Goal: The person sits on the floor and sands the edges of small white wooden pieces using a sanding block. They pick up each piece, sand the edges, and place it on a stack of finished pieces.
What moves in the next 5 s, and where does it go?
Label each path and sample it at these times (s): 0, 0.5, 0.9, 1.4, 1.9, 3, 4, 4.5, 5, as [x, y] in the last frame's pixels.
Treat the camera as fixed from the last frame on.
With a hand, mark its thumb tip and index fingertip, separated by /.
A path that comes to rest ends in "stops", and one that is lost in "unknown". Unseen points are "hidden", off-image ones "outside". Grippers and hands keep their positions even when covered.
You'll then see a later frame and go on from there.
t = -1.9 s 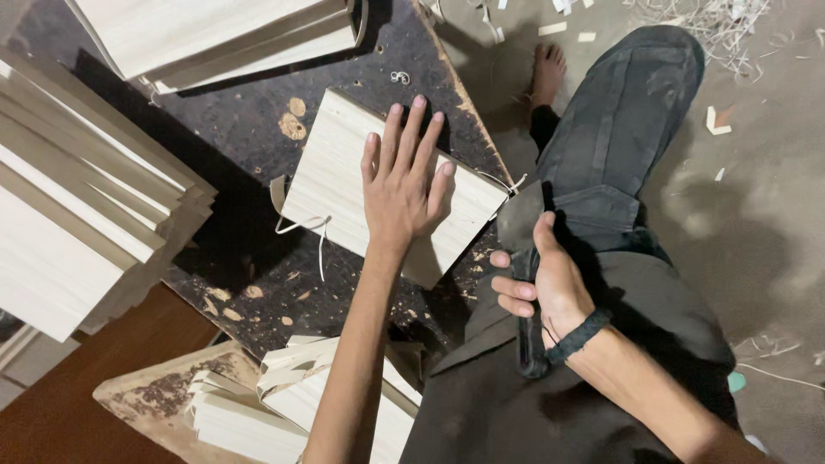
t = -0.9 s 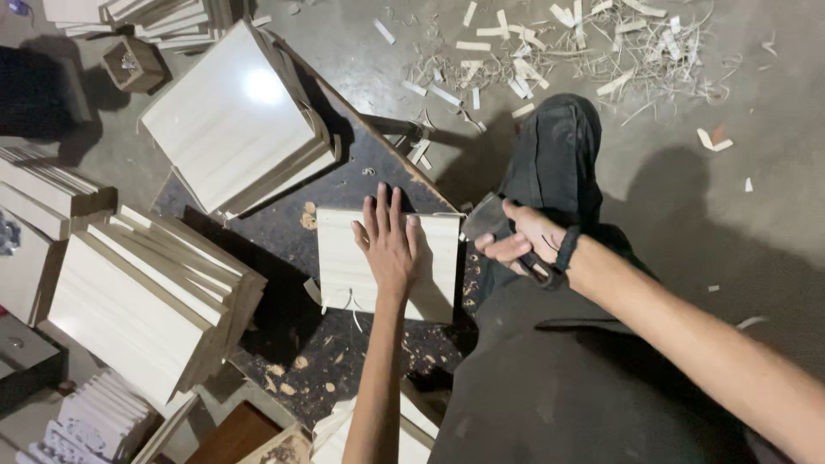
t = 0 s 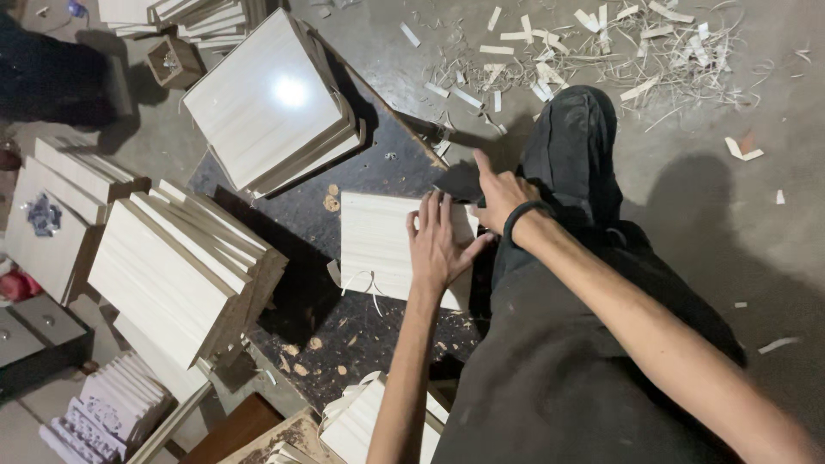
metal scraper with black handle: [474, 188] [513, 139] [628, 61] [513, 180] [473, 254] [366, 203] [485, 189] [485, 293] [508, 255]
white wooden board: [406, 250] [400, 256] [370, 279] [373, 271] [388, 270] [363, 275] [379, 267] [381, 235] [392, 286]
left hand: [489, 238]/[444, 195] [483, 248]/[462, 213] [446, 243]/[435, 251] [452, 223]/[438, 220] [370, 218]/[364, 214] [339, 231]/[333, 214] [330, 210]/[334, 217] [424, 147]/[417, 147] [484, 327]/[480, 318]
right hand: [473, 211]/[486, 147] [510, 160]/[526, 104] [589, 86]/[635, 38] [494, 208]/[511, 159] [465, 269]/[465, 216] [347, 232]/[330, 203] [469, 218]/[470, 154] [493, 309]/[455, 266] [494, 293]/[484, 230]

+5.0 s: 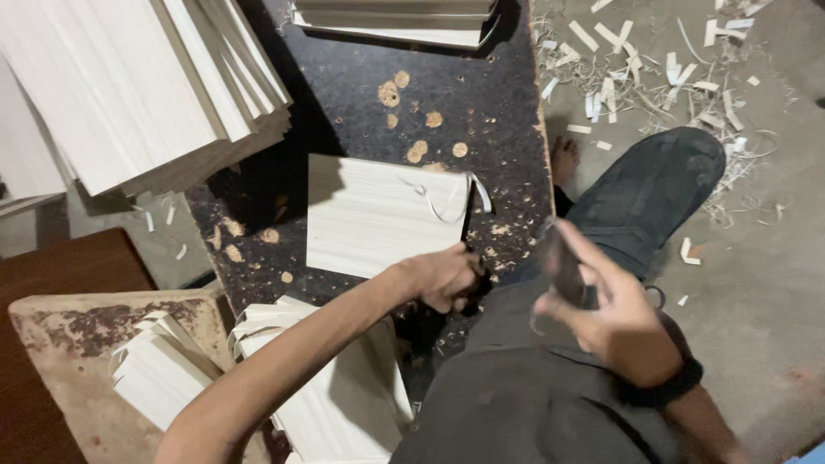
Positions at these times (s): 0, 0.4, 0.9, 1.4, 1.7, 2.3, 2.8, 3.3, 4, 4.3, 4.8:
metal scraper with black handle: [567, 271] [482, 283] [486, 270] [607, 177] [651, 182] [635, 215] [625, 220] [569, 240] [481, 243] [483, 225] [389, 132]
white wooden board: [387, 219] [379, 231] [374, 222] [379, 233] [380, 239] [378, 236] [378, 236] [378, 236] [377, 234] [368, 218] [348, 208]
left hand: [450, 303]/[449, 293] [426, 219]/[436, 199] [452, 223]/[444, 216] [428, 222]/[439, 195] [446, 227]/[441, 196] [611, 96]/[584, 85] [612, 136]/[602, 161] [507, 153]/[483, 164] [330, 176]/[315, 157] [339, 164]/[351, 177] [320, 148]/[320, 133]
right hand: [538, 303]/[547, 228] [502, 248]/[470, 272] [484, 221]/[459, 252] [603, 163]/[604, 163] [633, 199]/[668, 153] [604, 235]/[676, 166] [588, 241]/[660, 171] [535, 261]/[569, 192] [467, 251]/[482, 205] [458, 230]/[463, 189] [352, 151]/[344, 114]

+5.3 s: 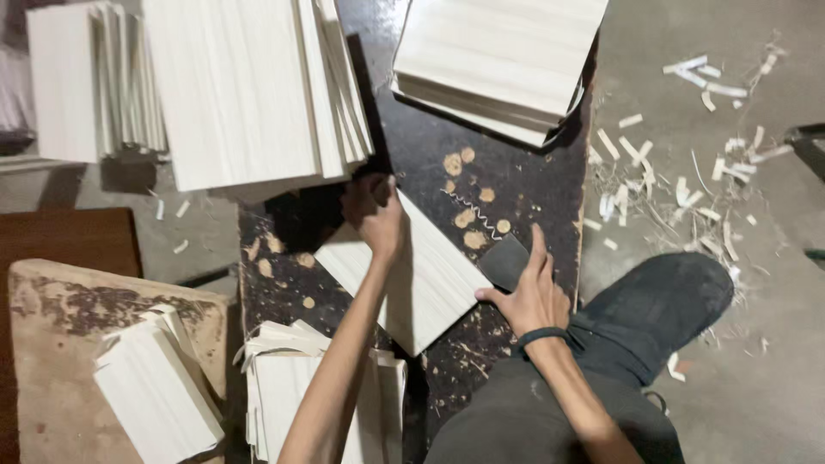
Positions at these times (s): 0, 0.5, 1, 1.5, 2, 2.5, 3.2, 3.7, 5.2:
metal scraper with black handle: [509, 268] [556, 262] [607, 265] [644, 271] [646, 263] [439, 310] [456, 300] [621, 358] [547, 337]
white wooden board: [404, 268] [442, 292] [404, 261] [249, 84] [254, 92] stops
white wooden board: [322, 410] [322, 410] [322, 410] [322, 410] [334, 416] [330, 414] [321, 429] [427, 277] [449, 290]
left hand: [393, 181]/[380, 179] [419, 228]/[386, 209] [307, 239]/[316, 238] [216, 184]/[232, 213] [279, 370]/[260, 372] [273, 333]/[264, 351] [250, 343]/[248, 339] [514, 297]/[496, 263] [507, 266]/[514, 223]
right hand: [477, 296]/[543, 225] [526, 285]/[603, 230] [638, 250]/[617, 243] [656, 258]/[627, 277] [632, 248]/[632, 266] [422, 331]/[446, 285] [447, 299]/[460, 263] [661, 313]/[619, 309] [549, 295]/[529, 317]

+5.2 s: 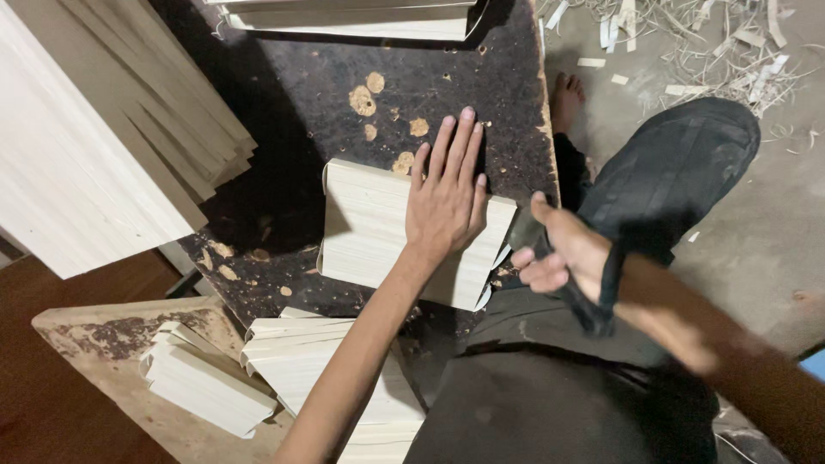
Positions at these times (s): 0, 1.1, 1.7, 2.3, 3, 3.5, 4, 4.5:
metal scraper with black handle: [541, 247] [636, 204] [522, 213] [548, 208] [502, 228] [511, 213] [470, 152] [460, 273]
white wooden board: [415, 235] [411, 243] [409, 208] [411, 215] [418, 235] [402, 236] [416, 240] [382, 182]
left hand: [479, 179]/[472, 124] [521, 228]/[528, 211] [339, 150]/[319, 130] [347, 166]/[338, 142] [400, 153]/[408, 131] [388, 149]/[405, 125] [404, 143]/[408, 131] [483, 116]/[474, 110]
right hand: [534, 200]/[518, 229] [620, 219]/[655, 174] [503, 227]/[534, 171] [508, 229]/[506, 172] [462, 229]/[467, 172] [493, 223]/[506, 173] [457, 187]/[460, 103] [459, 284]/[431, 236]

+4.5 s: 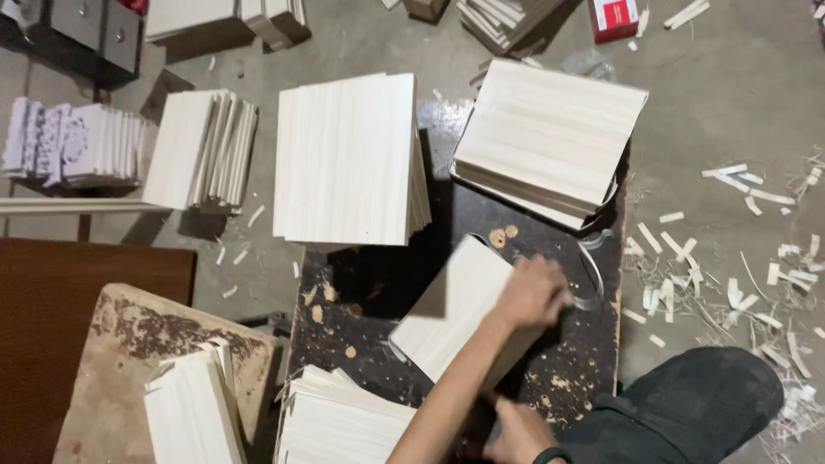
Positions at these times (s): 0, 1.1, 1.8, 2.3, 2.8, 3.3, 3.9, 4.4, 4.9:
metal scraper with black handle: [496, 432] [557, 386] [570, 357] [626, 403] [558, 328] [513, 325] [556, 333] [547, 383] [538, 394]
white wooden board: [467, 316] [455, 360] [449, 346] [444, 351] [450, 355] [443, 359] stops
left hand: [563, 303]/[556, 297] [506, 317]/[496, 276] [513, 313]/[501, 275] [529, 369]/[550, 346] [530, 392]/[547, 379] outside [555, 341]/[562, 308] [396, 301]/[395, 264] [399, 289]/[400, 277]
right hand: [492, 442]/[481, 383] [568, 362]/[548, 375] [576, 320]/[556, 357] [637, 389]/[632, 388] [532, 348]/[576, 310] [535, 350]/[542, 304] [540, 334]/[570, 306] [524, 402]/[561, 357] [527, 395]/[542, 356]

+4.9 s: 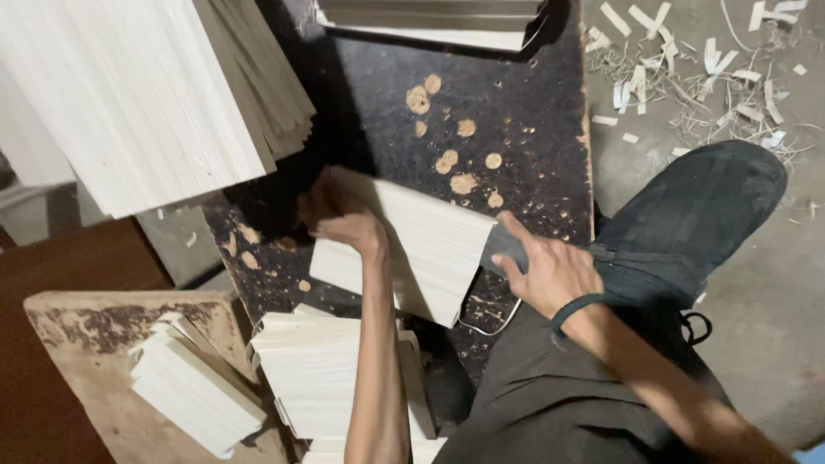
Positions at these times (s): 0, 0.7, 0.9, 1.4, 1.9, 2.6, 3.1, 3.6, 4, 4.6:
metal scraper with black handle: [511, 253] [410, 127] [509, 181] [523, 167] [615, 243] [509, 255] [540, 230] [684, 200] [675, 230] [561, 209]
white wooden board: [404, 245] [388, 208] [387, 206] [401, 218] [421, 209] [447, 180] [454, 194] [462, 210] [468, 224] [444, 209]
left hand: [330, 189]/[326, 175] [367, 122]/[364, 109] [387, 116]/[364, 103] [363, 176]/[331, 168] [467, 218]/[465, 208] [487, 190]/[493, 150] [476, 189]/[484, 152] [627, 229]/[654, 181] [656, 105]/[626, 57] [533, 190]/[527, 181]
right hand: [499, 257]/[507, 210] [390, 143]/[401, 84] [473, 225]/[532, 128] [495, 199]/[559, 133] [654, 186]/[600, 209] [528, 230]/[505, 235] [571, 205]/[539, 213] [656, 217]/[700, 177] [646, 247]/[728, 225] [534, 228]/[571, 162]

